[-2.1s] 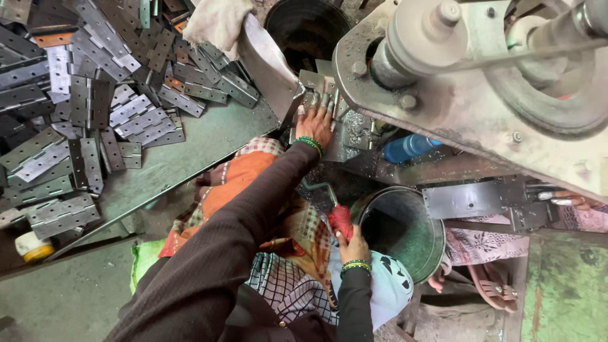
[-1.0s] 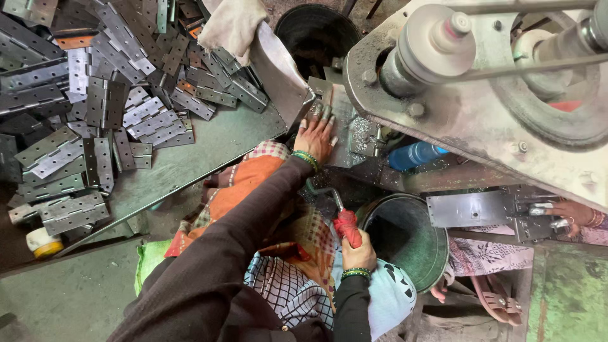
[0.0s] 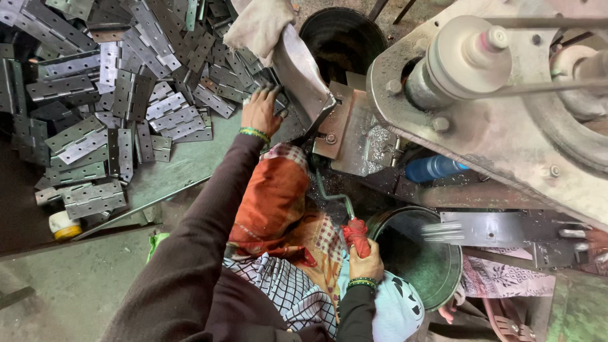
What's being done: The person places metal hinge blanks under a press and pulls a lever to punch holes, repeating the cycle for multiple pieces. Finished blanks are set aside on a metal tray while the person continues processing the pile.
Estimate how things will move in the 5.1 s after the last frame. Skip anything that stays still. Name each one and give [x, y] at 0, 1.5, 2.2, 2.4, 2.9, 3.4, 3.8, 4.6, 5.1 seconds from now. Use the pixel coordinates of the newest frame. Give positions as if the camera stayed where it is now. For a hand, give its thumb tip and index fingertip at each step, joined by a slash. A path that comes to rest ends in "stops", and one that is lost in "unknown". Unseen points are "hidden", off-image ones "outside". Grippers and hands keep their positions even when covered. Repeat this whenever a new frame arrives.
perforated steel hinge: [275, 98] [254, 134] [256, 135] [248, 129] [240, 138] stops
left hand: [286, 114]/[279, 87] [259, 144]/[256, 124] [263, 143]/[253, 122] [258, 133]/[243, 119] [244, 136]/[230, 120] [245, 132]/[238, 116] stops

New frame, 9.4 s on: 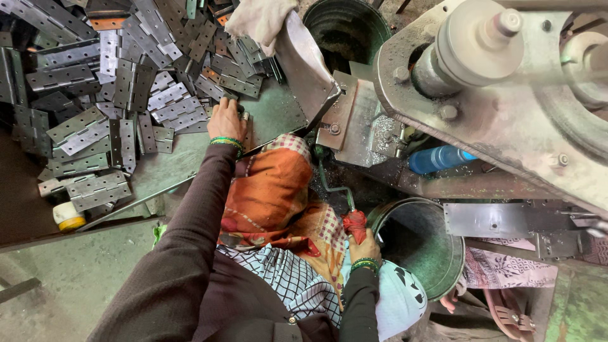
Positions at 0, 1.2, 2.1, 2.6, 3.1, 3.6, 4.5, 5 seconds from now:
perforated steel hinge: [245, 128] [230, 131] [255, 126] [346, 150] [349, 159] [352, 158] [352, 136] [353, 135]
left hand: [245, 117]/[236, 105] [235, 123]/[214, 108] [257, 125]/[246, 117] [333, 154]/[328, 148] [343, 170]/[344, 165] [351, 178]/[349, 175] [352, 156]/[352, 137] [356, 158]/[353, 133]
right hand: [350, 237]/[366, 229] [350, 238]/[366, 228] [350, 236]/[366, 228] [349, 235]/[366, 227] [349, 235]/[366, 228] [349, 236]/[365, 228] [348, 231]/[368, 225] [343, 223]/[365, 218]

